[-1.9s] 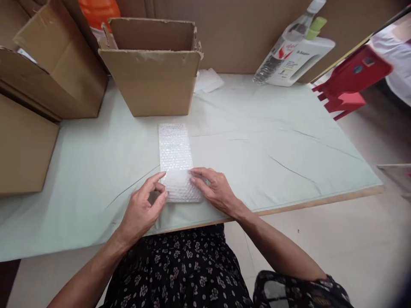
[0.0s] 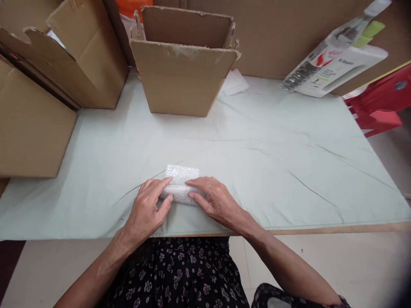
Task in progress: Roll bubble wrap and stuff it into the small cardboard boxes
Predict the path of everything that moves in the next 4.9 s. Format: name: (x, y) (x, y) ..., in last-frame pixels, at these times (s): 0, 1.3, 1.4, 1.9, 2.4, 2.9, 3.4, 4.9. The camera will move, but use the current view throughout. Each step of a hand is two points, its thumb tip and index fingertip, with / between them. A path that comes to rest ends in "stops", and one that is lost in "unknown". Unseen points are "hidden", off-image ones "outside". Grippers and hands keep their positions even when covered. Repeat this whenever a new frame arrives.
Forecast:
bubble wrap strip: (180, 186) (221, 140) (248, 116) (189, 66) (180, 76) (200, 96) (221, 117) hidden
small cardboard box with red snack packets: (183, 68) (191, 45) (190, 47) (181, 32) (177, 22) (178, 73) (238, 87) outside
left hand: (170, 193)/(175, 178) (162, 70)/(171, 60) (163, 83)/(170, 78) (163, 84)/(171, 81) (160, 82)/(163, 60) (161, 94)/(151, 80) (181, 136)/(175, 119) (263, 139)/(254, 122)
right hand: (189, 191)/(183, 181) (239, 133)/(239, 128) (258, 107)/(264, 98) (198, 58)/(195, 55) (195, 67)/(189, 70) (239, 86)/(259, 62) (241, 125)/(247, 116) (320, 158)/(340, 144)

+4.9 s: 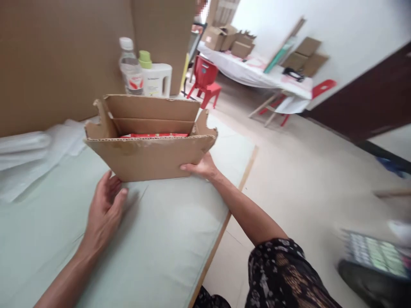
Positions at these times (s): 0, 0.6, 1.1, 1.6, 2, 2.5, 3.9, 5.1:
small cardboard box with red snack packets: (153, 144) (205, 104) (194, 92) (189, 91) stops
bubble wrap strip: outside outside outside outside outside outside outside (79, 272)
left hand: (128, 186)/(115, 169) (115, 237)/(122, 222) (113, 235)/(120, 222) (116, 233)/(120, 222) outside outside unknown
right hand: (180, 167)/(187, 140) (209, 125)/(227, 105) (197, 111)/(220, 93) (176, 150)/(178, 141) (111, 296)/outside outside outside (103, 195)/(121, 193)

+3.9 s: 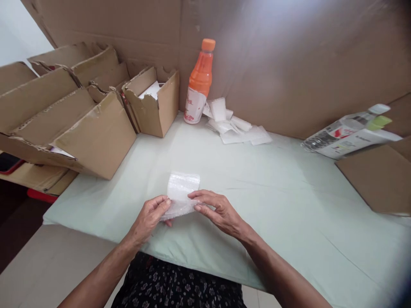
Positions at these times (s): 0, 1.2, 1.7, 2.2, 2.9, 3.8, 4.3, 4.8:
bubble wrap strip: (181, 195) (236, 199) (273, 210) (273, 210) (253, 212) (211, 231) stops
small cardboard box with white carton: (153, 103) (166, 143) (192, 146) (217, 149) (258, 148) (258, 148) (242, 132) (240, 135)
left hand: (174, 199)/(177, 206) (146, 156)/(149, 151) unknown
right hand: (194, 208)/(188, 208) (312, 187)/(306, 194) (227, 187)/(231, 166) (241, 186)/(246, 168) (262, 214)/(261, 199) (266, 207)/(259, 197) (247, 156)/(250, 145) (236, 182)/(232, 176)

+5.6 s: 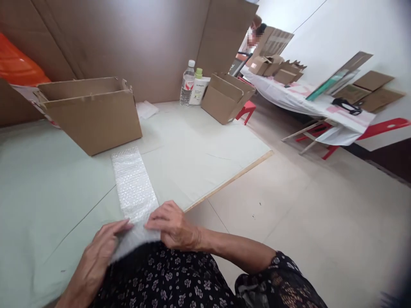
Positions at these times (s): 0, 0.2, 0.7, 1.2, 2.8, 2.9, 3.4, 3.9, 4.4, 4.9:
bubble wrap strip: (135, 197) (134, 185) (139, 183) (135, 184) (144, 208) (152, 197) (176, 132) (120, 118) (83, 141) (69, 140)
small cardboard box with white carton: (95, 115) (95, 115) (95, 115) (95, 115) (95, 115) (95, 115) (95, 103) (99, 144) (87, 143) (82, 141)
left hand: (111, 238)/(123, 223) (117, 226)/(109, 206) (128, 218)/(125, 204) (124, 202)/(124, 193) (122, 201)/(114, 188) (113, 185)/(101, 167) (73, 112)/(83, 114) (52, 181)/(65, 174) (58, 179)/(66, 171) (49, 180)/(52, 167)
right hand: (153, 227)/(145, 225) (149, 205)/(147, 187) (150, 208)/(144, 206) (146, 200)/(139, 199) (138, 203)/(134, 184) (143, 189)/(139, 188) (163, 130)/(161, 121) (89, 105)/(97, 107) (41, 136)/(49, 136) (42, 138)/(43, 145)

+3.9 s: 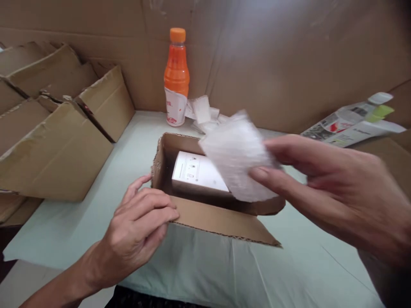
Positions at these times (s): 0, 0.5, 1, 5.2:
bubble wrap strip: (239, 158) (175, 157) (167, 151) hidden
small cardboard box with white carton: (212, 188) (204, 184) (205, 183) outside
small cardboard box with two red snack bags: (107, 104) (107, 104) (107, 104) (205, 222)
left hand: (162, 212)/(176, 219) (165, 212)/(177, 213) (160, 209)/(171, 207) (158, 228)/(157, 210)
right hand: (251, 165)/(245, 159) (167, 150)/(173, 153) (167, 151)/(163, 155) unknown

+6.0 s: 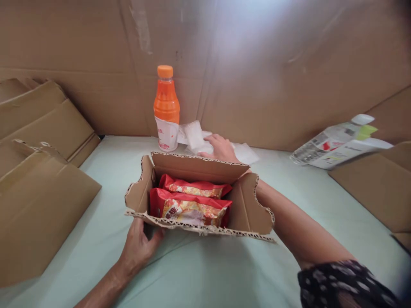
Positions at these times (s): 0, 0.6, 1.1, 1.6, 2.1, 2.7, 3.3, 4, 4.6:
small cardboard box with two red snack bags: (198, 198) (198, 202) (191, 199) (179, 182) (179, 168) (179, 168) (183, 167) (181, 157) (181, 157)
bubble wrap strip: (196, 137) (192, 135) (285, 213) (274, 206) (275, 207) (175, 294) (178, 267) stops
left hand: (160, 224)/(155, 217) (161, 224)/(156, 212) (160, 224)/(153, 210) (155, 206)/(149, 194) (153, 223)/(140, 198) (145, 263)/(145, 236) (156, 195)/(147, 180) (153, 232)/(154, 211) outside/(168, 304)
right hand: (201, 151)/(204, 144) (197, 134)/(199, 135) (300, 226)/(300, 225) (208, 206)/(209, 188) (234, 199)/(230, 193) outside (212, 198)/(217, 182) (204, 226)/(196, 218) (185, 218)/(173, 216)

